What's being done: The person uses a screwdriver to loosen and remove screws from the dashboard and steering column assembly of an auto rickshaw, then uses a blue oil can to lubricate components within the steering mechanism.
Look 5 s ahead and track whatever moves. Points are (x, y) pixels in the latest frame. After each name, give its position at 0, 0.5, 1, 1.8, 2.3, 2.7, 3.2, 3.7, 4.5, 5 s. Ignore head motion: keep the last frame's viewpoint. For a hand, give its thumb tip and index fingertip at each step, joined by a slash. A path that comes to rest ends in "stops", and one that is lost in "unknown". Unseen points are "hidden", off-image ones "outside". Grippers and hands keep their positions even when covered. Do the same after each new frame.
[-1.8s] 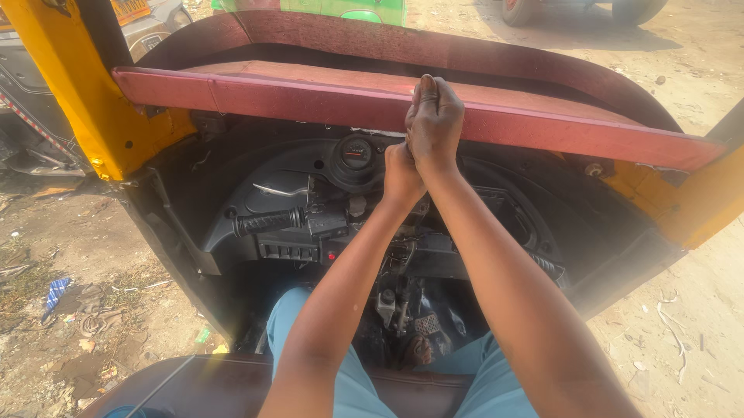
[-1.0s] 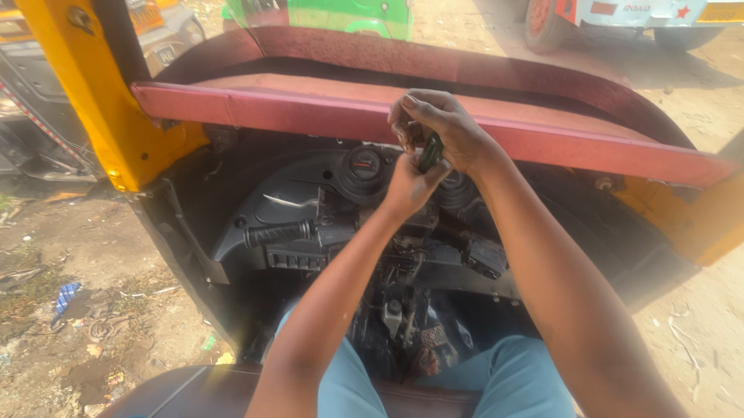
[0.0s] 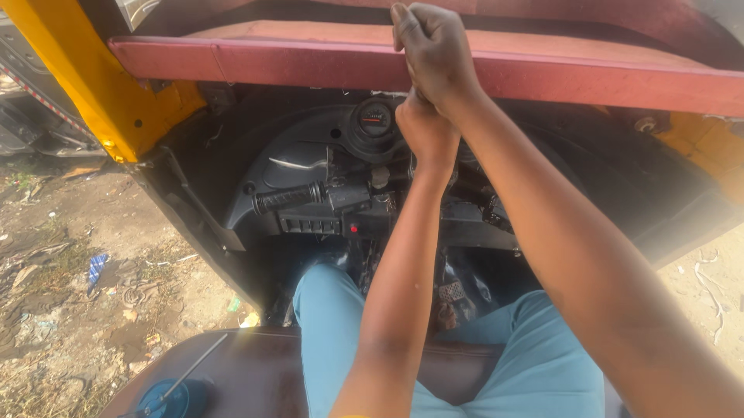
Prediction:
green-handled screwdriver: hidden hidden (416, 114) (422, 161) (432, 159) (447, 114) (450, 124) (451, 120) (451, 114) (447, 112)
left hand: (454, 87)/(442, 94) (465, 107)/(454, 102) (449, 113)/(442, 91) (477, 124)/(475, 99) (476, 139)/(475, 119) (479, 110)/(465, 110) (473, 132)/(465, 122) (468, 91)/(456, 100) (483, 111)/(464, 122) (478, 128)/(477, 116)
right hand: (400, 10)/(405, 51) (435, 29)/(445, 52) (370, 48)/(376, 84) (427, 13)/(430, 58) (455, 28)/(445, 63) (430, 28)/(428, 57) (401, 71)/(421, 111) (442, 4)/(441, 53) (492, 22)/(475, 57) (465, 17)/(455, 55)

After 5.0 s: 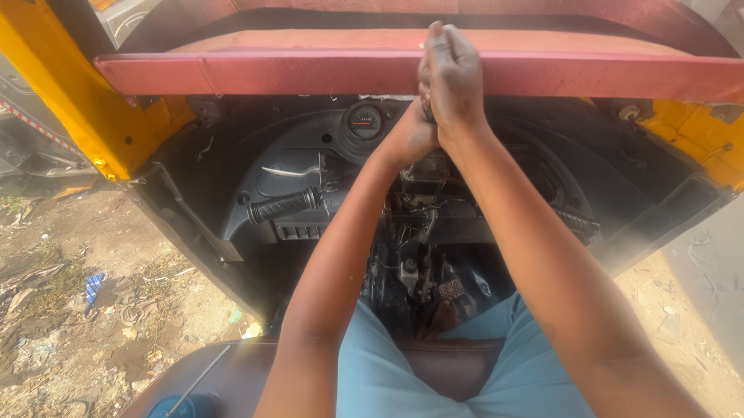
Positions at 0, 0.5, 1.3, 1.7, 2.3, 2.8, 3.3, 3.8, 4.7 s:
green-handled screwdriver: (428, 116) (419, 131) hidden hidden hidden (421, 127) (399, 132) hidden hidden
left hand: (459, 130)/(458, 118) (444, 128)/(444, 118) (442, 118)/(430, 120) (445, 124)/(440, 125) (449, 143)/(441, 133) (442, 120)/(444, 121) (422, 126)/(427, 119) (410, 118)/(417, 123) (442, 104)/(423, 102)
right hand: (438, 25)/(431, 62) (393, 55)/(396, 88) (394, 43)/(394, 77) (405, 40)/(401, 75) (436, 44)/(426, 74) (393, 58)/(392, 91) (354, 58)/(380, 106) (337, 49)/(358, 90) (407, 24)/(410, 73)

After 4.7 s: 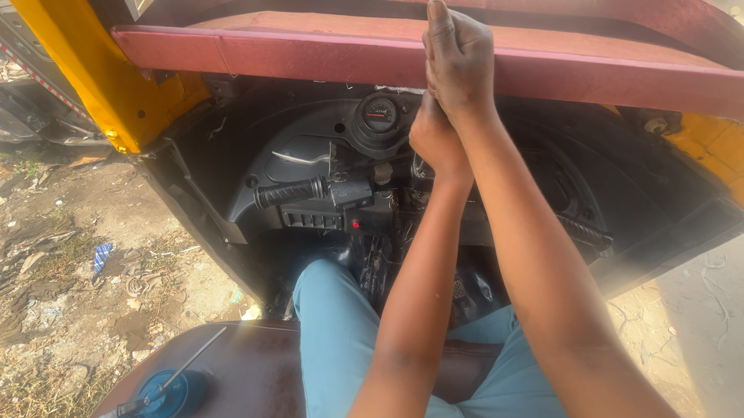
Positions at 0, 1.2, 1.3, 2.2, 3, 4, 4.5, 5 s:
green-handled screwdriver: hidden hidden hidden hidden (441, 117) (465, 111) (479, 119) (476, 129)
left hand: (465, 93)/(446, 90) (459, 94)/(430, 83) (466, 93)/(437, 82) (491, 95)/(491, 79) (473, 102)/(449, 86) (493, 108)/(497, 87) (501, 123)/(501, 123) (493, 128)/(505, 118)
right hand: (438, 4)/(436, 57) (411, 32)/(415, 63) (429, 37)/(429, 64) (501, 20)/(487, 49) (412, 18)/(402, 43) outside/(482, 31) (514, 15)/(492, 46) (505, 16)/(487, 50)

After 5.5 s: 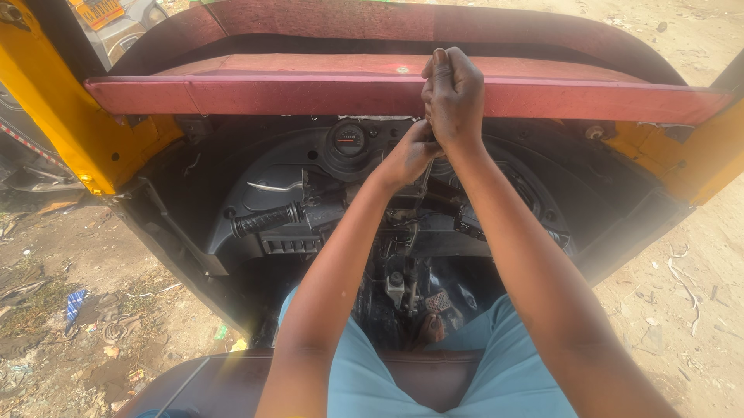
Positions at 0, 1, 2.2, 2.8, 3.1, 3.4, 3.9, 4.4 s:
green-handled screwdriver: (432, 146) (430, 144) (429, 139) (432, 146) (428, 133) (433, 133) (424, 165) (430, 156)
left hand: (449, 146)/(458, 136) (450, 142)/(455, 133) (450, 135)/(454, 128) (449, 143)/(455, 139) (450, 134)/(453, 129) (454, 137)/(462, 132) (459, 140)/(459, 135) (451, 124)/(443, 119)
right hand: (440, 50)/(429, 79) (443, 53)/(430, 78) (424, 62)/(417, 89) (390, 105)/(398, 128) (401, 77)/(404, 96) (434, 82)/(434, 98) (442, 65)/(432, 93) (436, 59)/(428, 92)

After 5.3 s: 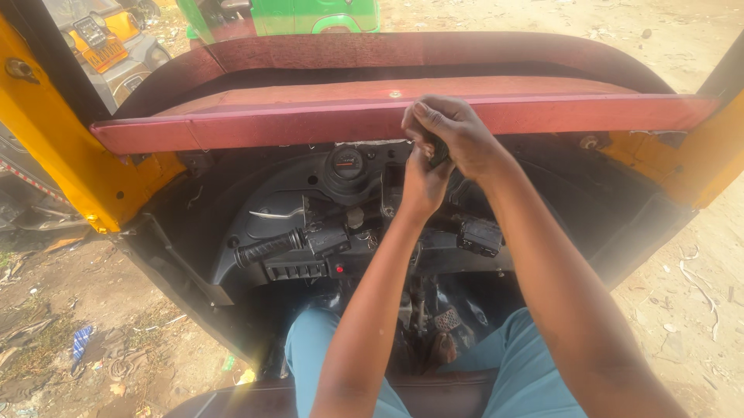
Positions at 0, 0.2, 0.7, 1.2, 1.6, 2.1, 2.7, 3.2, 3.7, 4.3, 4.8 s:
green-handled screwdriver: (436, 157) (438, 153) (445, 154) (438, 157) (448, 162) (427, 150) (431, 152) (424, 182) (430, 183) (427, 185) (425, 187)
left hand: (454, 154)/(448, 142) (459, 151)/(459, 148) (465, 159)/(472, 165) (445, 147)/(440, 140) (456, 167)/(449, 148) (439, 155)/(443, 152) (436, 160)/(442, 150) (458, 71)/(463, 64) (533, 77)/(510, 76) (538, 81)/(514, 84) (514, 129)/(507, 126)
right hand: (421, 101)/(410, 122) (457, 67)/(396, 94) (420, 102)/(439, 141) (405, 84)/(426, 109) (502, 75)/(448, 92) (580, 116)/(512, 78) (439, 136)/(420, 116) (436, 139)/(426, 122) (421, 160)/(406, 145) (426, 123)/(427, 127) (420, 131)/(420, 136)

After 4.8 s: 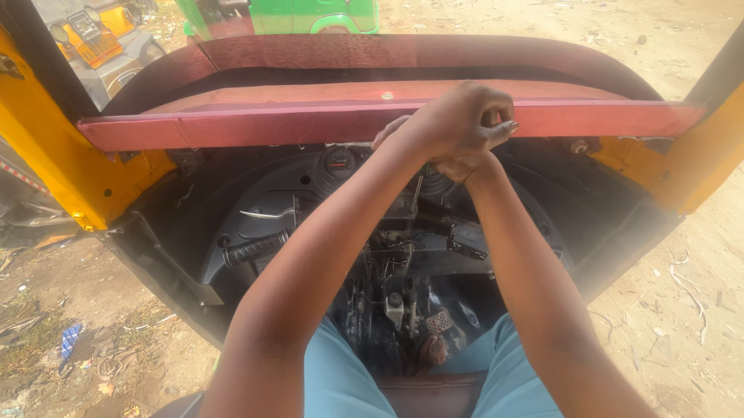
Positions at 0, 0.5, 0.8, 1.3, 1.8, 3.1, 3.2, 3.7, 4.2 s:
green-handled screwdriver: (418, 186) (428, 178) hidden hidden hidden hidden hidden (415, 159) (404, 133)
left hand: (509, 131)/(502, 128) (468, 73)/(467, 65) (485, 76)/(476, 98) (490, 95)/(487, 99) (500, 118)/(509, 109) (401, 98)/(418, 108) (412, 99)/(421, 114) (444, 76)/(457, 96) (419, 122)/(417, 91)
right hand: (416, 129)/(416, 134) (404, 114)/(405, 121) (400, 121)/(401, 121) (396, 131)/(398, 122) (415, 169)/(424, 171) (387, 141)/(399, 140) (389, 135)/(400, 132) (396, 157)/(397, 165) (398, 153)/(395, 135)

